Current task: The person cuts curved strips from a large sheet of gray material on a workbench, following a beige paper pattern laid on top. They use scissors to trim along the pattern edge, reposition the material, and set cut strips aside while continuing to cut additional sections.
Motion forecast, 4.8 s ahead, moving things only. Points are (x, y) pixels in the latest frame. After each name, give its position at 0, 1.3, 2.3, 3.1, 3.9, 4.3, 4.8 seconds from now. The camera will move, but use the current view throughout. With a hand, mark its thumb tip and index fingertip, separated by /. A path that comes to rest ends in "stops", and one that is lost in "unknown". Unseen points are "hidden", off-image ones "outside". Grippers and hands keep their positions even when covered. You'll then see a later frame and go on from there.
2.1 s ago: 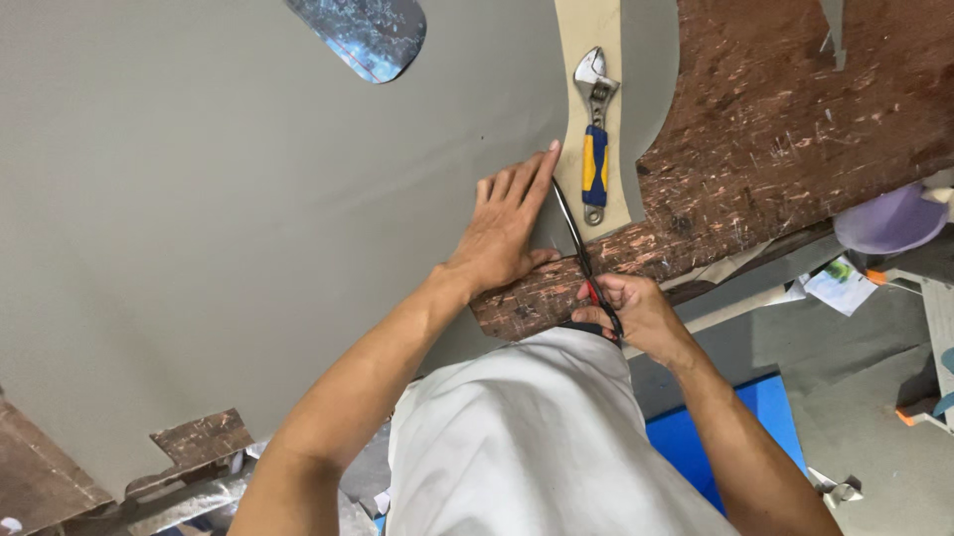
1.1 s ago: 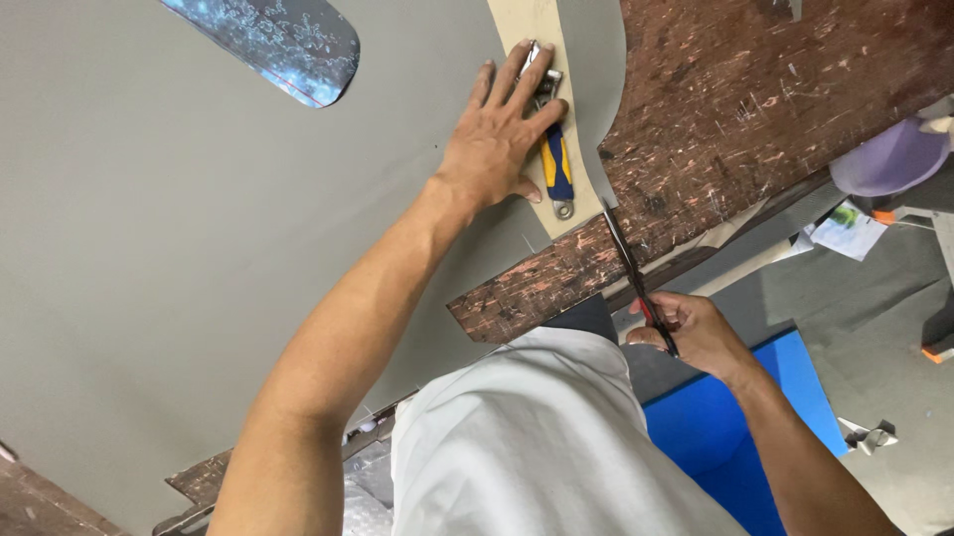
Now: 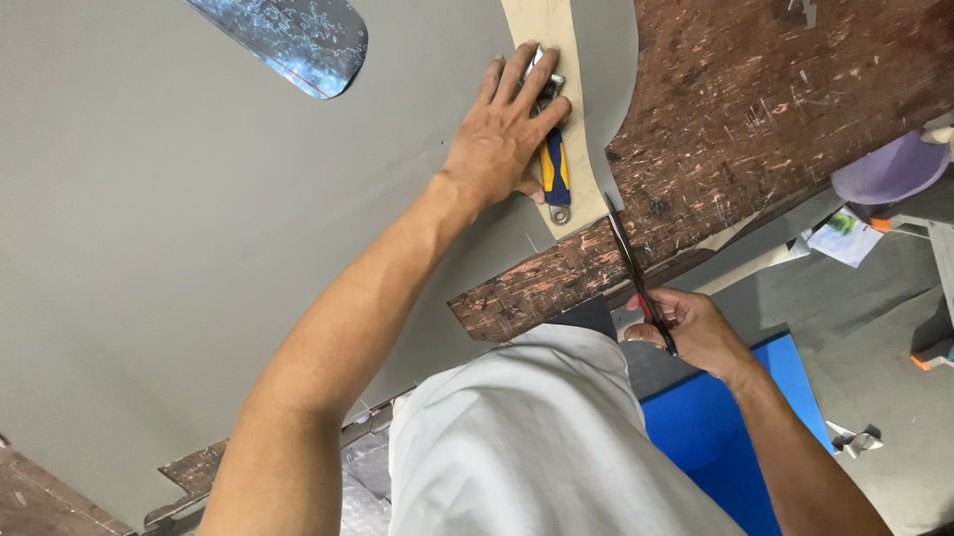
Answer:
black scissors with red handle: (635, 274) (620, 257) (601, 219) (602, 195) (596, 148) (597, 148) (597, 139)
left hand: (528, 206)/(563, 104) (530, 202)/(565, 102) (534, 203)/(566, 103) (535, 207)/(571, 88) (529, 212)/(579, 81) (568, 111)/(560, 29) (526, 31)/outside
right hand: (627, 334)/(630, 311) (597, 302)/(607, 286) (576, 272)/(585, 261) (572, 248)/(579, 235) (570, 217)/(578, 205) (572, 214)/(580, 207) (570, 202)/(588, 197)

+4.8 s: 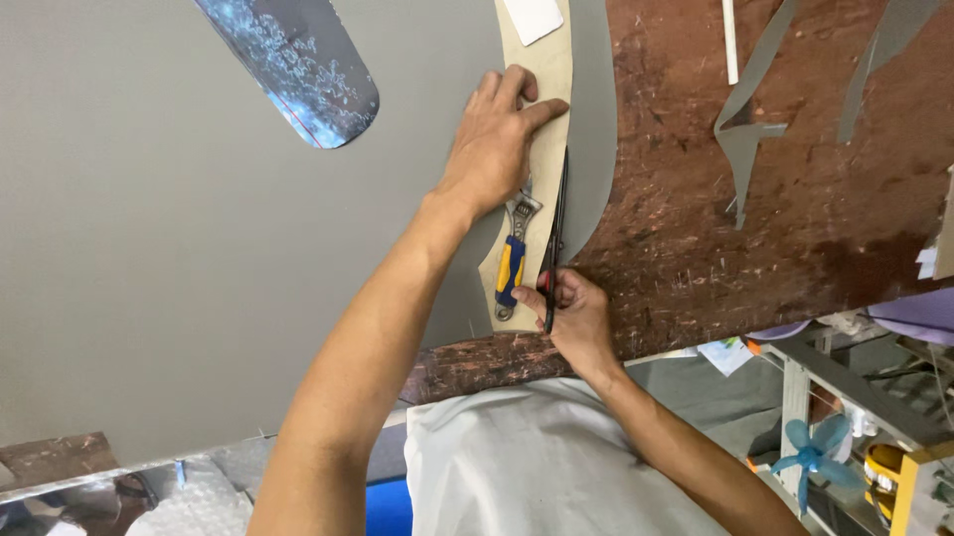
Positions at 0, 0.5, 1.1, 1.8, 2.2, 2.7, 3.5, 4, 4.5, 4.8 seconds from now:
black scissors with red handle: (556, 243) (564, 229) (572, 191) (582, 163) (586, 144) (589, 128) (593, 102) (595, 82) (594, 59) (592, 51)
left hand: (523, 137)/(562, 106) (534, 133)/(561, 99) (533, 130)/(547, 92) (534, 133)/(540, 103) (535, 134)/(539, 105) (537, 139)/(537, 110) (538, 145)/(537, 113) stops
right hand: (518, 290)/(534, 288) (527, 275)/(542, 274) (536, 247)/(550, 245) (548, 221)/(562, 216) (554, 208)/(570, 202) (560, 191)/(574, 184) (568, 170)/(581, 163) (573, 152)/(583, 145) (574, 132)/(584, 124) (577, 127)/(584, 119)

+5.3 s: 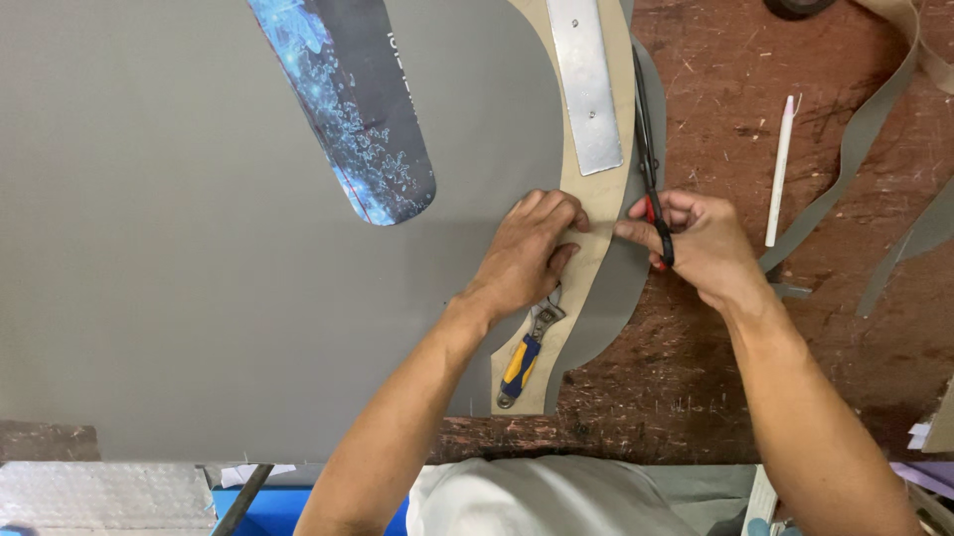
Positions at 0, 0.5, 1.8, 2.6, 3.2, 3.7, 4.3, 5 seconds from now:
black scissors with red handle: (648, 161) (647, 161) (661, 133) (662, 114) (658, 98) (664, 67) (670, 26) outside
rectangular silver metal plate: (586, 80) (581, 72) (579, 112) (580, 101) (587, 89) stops
left hand: (573, 254)/(581, 230) (557, 67)/(550, 39) (576, 8)/outside (572, 10)/outside (565, 11)/outside (563, 10)/outside (568, 11)/outside (575, 9)/outside
right hand: (621, 232)/(629, 221) (624, 228)/(632, 215) (647, 214)/(656, 197) (657, 194)/(663, 176) (655, 181)/(665, 162) (670, 147)/(682, 133) (692, 108)/(696, 88) (685, 63)/(696, 27)

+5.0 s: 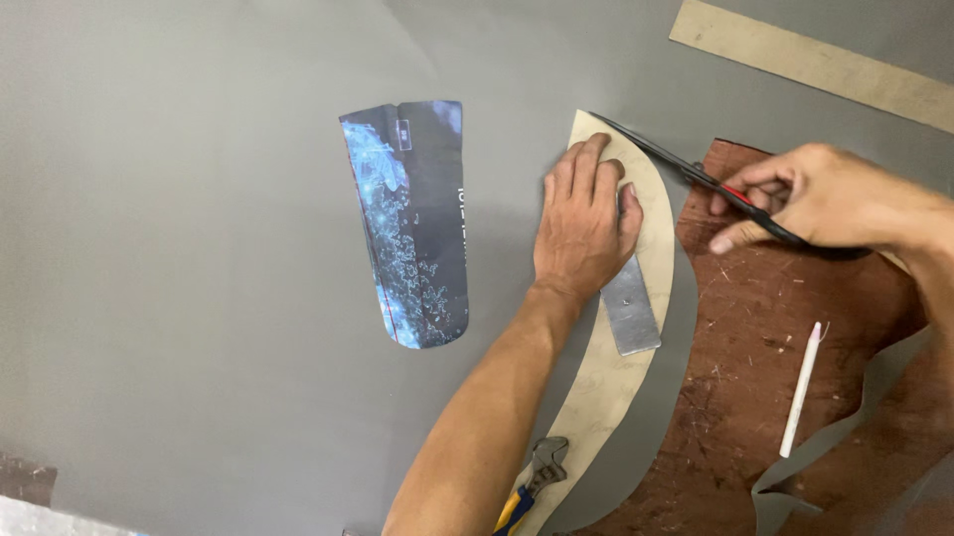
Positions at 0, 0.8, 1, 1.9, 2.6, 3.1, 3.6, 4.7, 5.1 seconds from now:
black scissors with red handle: (698, 176) (711, 209) (811, 292) (882, 452) (938, 418) (625, 468) (705, 495) outside outside
adjustable wrench with blue and yellow handle: (526, 493) (526, 493) (526, 493) (526, 493) (526, 493) (526, 493) (526, 493) (570, 457) (561, 466)
wide curved gray offcut strip: (663, 387) (663, 387) (663, 387) (663, 387) (663, 387) (663, 387) (793, 467) (752, 469) (752, 469)
left hand: (628, 192)/(616, 169) (626, 193)/(613, 166) (619, 195)/(603, 167) outside (807, 165)/(873, 103) (588, 320)/(594, 227) (614, 285)/(612, 208) (559, 462)/(572, 422) outside
right hand: (721, 252)/(733, 220) (712, 287)/(729, 270) (753, 337)/(780, 308) (806, 424)/(839, 423) (849, 402)/(867, 402) (609, 525)/(614, 503) (663, 535)/(670, 527) outside outside

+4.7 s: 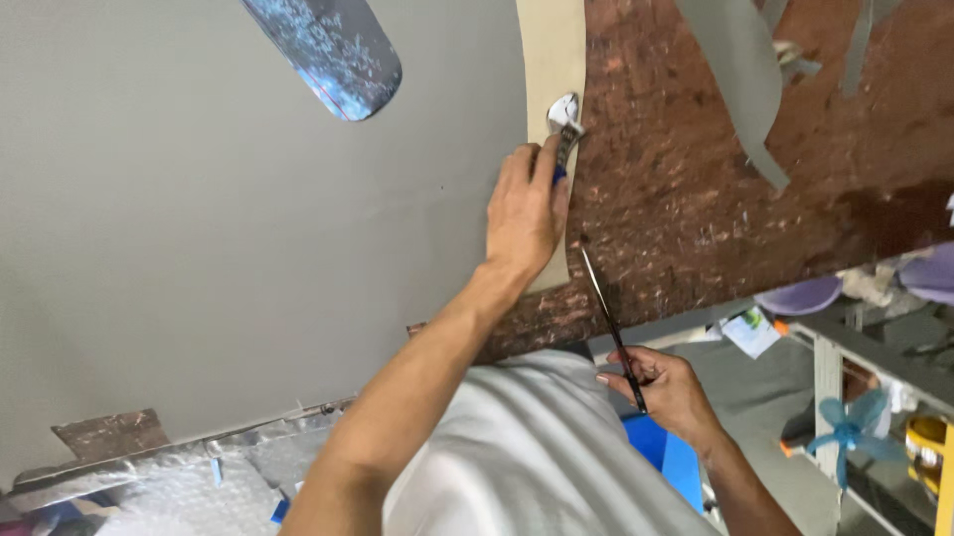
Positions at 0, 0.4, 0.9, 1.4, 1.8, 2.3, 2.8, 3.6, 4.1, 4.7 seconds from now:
black scissors with red handle: (613, 328) (649, 331) (664, 260) (654, 257) (652, 255) (658, 260) (654, 259) (625, 268) (625, 281) (554, 338)
large gray sheet of material: (224, 201) (224, 201) (224, 201) (224, 201) (224, 201) (224, 201) (224, 201) (224, 201) (224, 201) (214, 243)
left hand: (558, 189)/(552, 142) (550, 321)/(558, 313) (570, 279)/(584, 276) (579, 277)/(582, 272) (580, 278)/(583, 272) (581, 278)/(586, 272) (584, 277)/(590, 272) (592, 280)/(597, 277) (588, 311)/(564, 309) (462, 286)/(459, 261)
right hand: (607, 380)/(613, 367) (664, 388)/(666, 360) (716, 302)/(697, 269) (715, 294)/(699, 264) (711, 295)/(700, 264) (713, 298)/(706, 270) (716, 298)/(707, 269) (686, 307)/(674, 279) (676, 329)/(662, 305) (558, 393)/(554, 377)

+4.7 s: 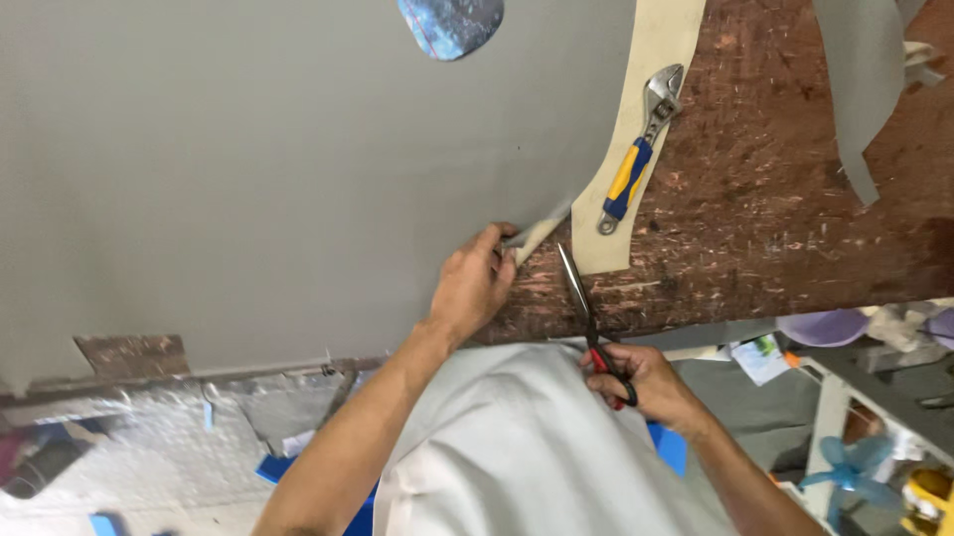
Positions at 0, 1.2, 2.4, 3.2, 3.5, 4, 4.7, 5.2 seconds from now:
black scissors with red handle: (590, 328) (519, 276) (547, 256) (571, 240) (597, 179) (594, 219) (605, 193) (617, 165)
large gray sheet of material: (291, 164) (309, 94) stops
left hand: (514, 257)/(514, 232) (590, 305)/(595, 278) (593, 298)/(595, 272) (611, 288)/(613, 264) (619, 240)/(617, 224) (567, 217)/(545, 197) stops
right hand: (588, 382)/(583, 366) (478, 305)/(480, 305) (506, 292)/(510, 288) (535, 288)/(538, 278) (556, 290)/(559, 276) (566, 273)/(567, 266) (581, 244)/(581, 241) (592, 222)/(592, 218)

